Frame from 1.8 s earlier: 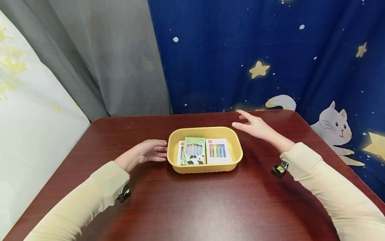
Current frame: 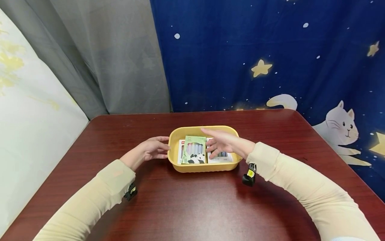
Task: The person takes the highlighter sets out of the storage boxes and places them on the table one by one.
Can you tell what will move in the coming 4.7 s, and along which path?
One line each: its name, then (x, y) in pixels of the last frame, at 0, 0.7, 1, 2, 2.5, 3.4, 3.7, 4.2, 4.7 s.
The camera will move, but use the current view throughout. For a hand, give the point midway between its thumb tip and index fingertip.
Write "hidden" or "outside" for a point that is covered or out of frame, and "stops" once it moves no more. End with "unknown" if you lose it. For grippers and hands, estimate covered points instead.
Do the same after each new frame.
green panda highlighter box: (194, 150) (188, 150) (187, 151) (186, 150) (186, 149) (188, 143) (186, 144) (176, 162) (170, 182)
right hand: (201, 131) (196, 133) (194, 135) (194, 136) (190, 144) (193, 139) (193, 141) (184, 158) (177, 178)

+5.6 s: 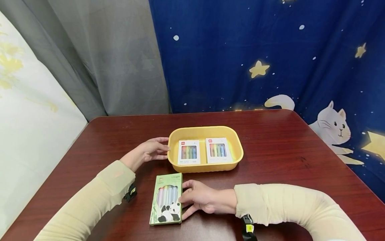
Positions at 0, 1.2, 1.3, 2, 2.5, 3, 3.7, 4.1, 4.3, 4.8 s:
right hand: (175, 195) (182, 197) (182, 197) (184, 186) (182, 170) (185, 147) (191, 123) (194, 120) (195, 122) (191, 129)

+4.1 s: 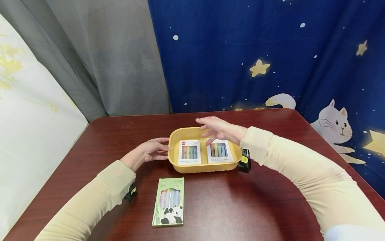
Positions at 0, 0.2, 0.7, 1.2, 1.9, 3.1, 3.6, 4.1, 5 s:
right hand: (194, 120) (195, 122) (191, 129) (188, 135) (186, 138) (187, 144) (187, 141) (190, 138) (201, 146)

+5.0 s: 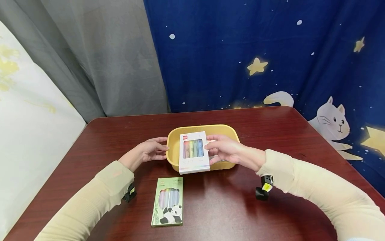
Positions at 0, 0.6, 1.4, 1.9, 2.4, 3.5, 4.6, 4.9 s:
white highlighter box: (194, 152) (201, 172) (205, 196) (200, 197) (198, 197) (198, 198) stops
right hand: (199, 145) (205, 164) (210, 187) (207, 189) (205, 188) (206, 189) (207, 171) (210, 146)

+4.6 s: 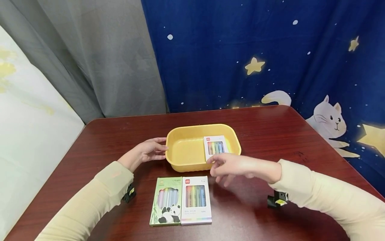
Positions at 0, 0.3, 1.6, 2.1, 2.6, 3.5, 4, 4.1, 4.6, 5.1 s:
white highlighter box: (216, 148) (216, 148) (212, 148) (203, 149) (196, 150) (188, 151) (186, 150) (185, 150) (185, 148) (183, 147)
right hand: (207, 170) (209, 146) (212, 132) (204, 134) (198, 137) (189, 141) (187, 140) (187, 141) (187, 139) (183, 143)

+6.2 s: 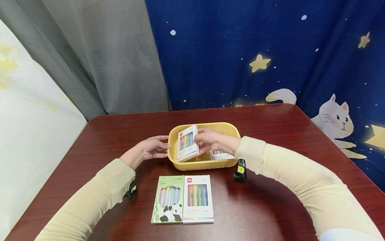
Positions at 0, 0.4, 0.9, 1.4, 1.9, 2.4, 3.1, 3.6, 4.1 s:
white highlighter box: (188, 143) (191, 141) (200, 140) (211, 147) (223, 161) (230, 176) (233, 188) (232, 192) (229, 194)
right hand: (190, 138) (196, 135) (206, 135) (217, 143) (228, 157) (234, 172) (237, 184) (238, 188) (236, 190)

